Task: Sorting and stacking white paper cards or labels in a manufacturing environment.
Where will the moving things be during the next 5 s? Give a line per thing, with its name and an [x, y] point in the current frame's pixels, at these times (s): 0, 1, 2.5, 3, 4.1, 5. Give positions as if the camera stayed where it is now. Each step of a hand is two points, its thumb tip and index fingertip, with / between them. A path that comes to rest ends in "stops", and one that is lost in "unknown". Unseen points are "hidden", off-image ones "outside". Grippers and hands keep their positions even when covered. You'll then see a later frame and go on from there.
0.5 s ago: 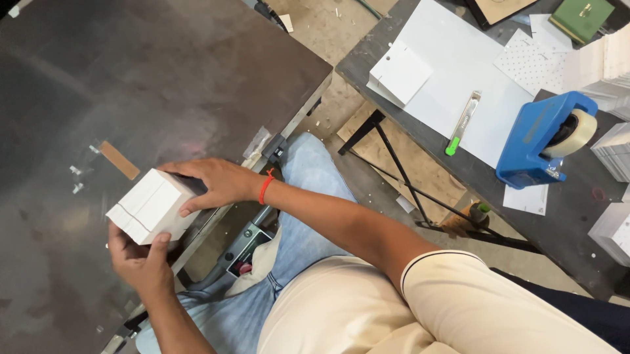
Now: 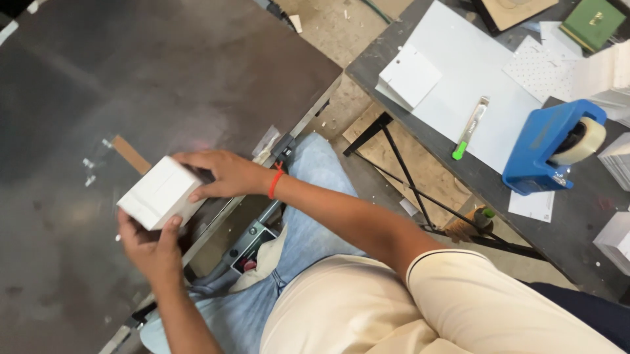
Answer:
stack of white paper cards: [161, 195] [172, 202] [193, 239] [220, 270] [190, 262] [182, 254]
left hand: [180, 216]/[135, 198] [183, 224]/[123, 210] [188, 270]/[168, 255] [219, 304]/[193, 270] [185, 279]/[165, 250] [180, 265]/[164, 242]
right hand: [194, 202]/[175, 158] [198, 207]/[172, 174] [216, 247]/[212, 233] [249, 268]/[222, 229] [212, 266]/[183, 229] [203, 256]/[185, 219]

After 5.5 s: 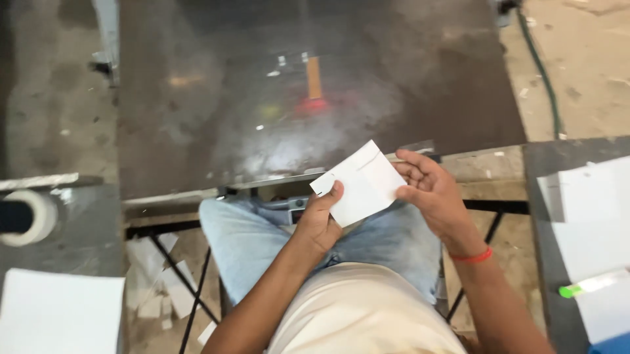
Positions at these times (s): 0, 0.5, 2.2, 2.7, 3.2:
stack of white paper cards: [358, 184] [544, 200] hidden hidden hidden
left hand: [340, 183]/[350, 170] [416, 223]/[423, 207] [349, 229]/[342, 216] [339, 210]/[348, 201] [400, 273]/[405, 266]
right hand: [392, 193]/[391, 159] [558, 227]/[546, 223] unknown

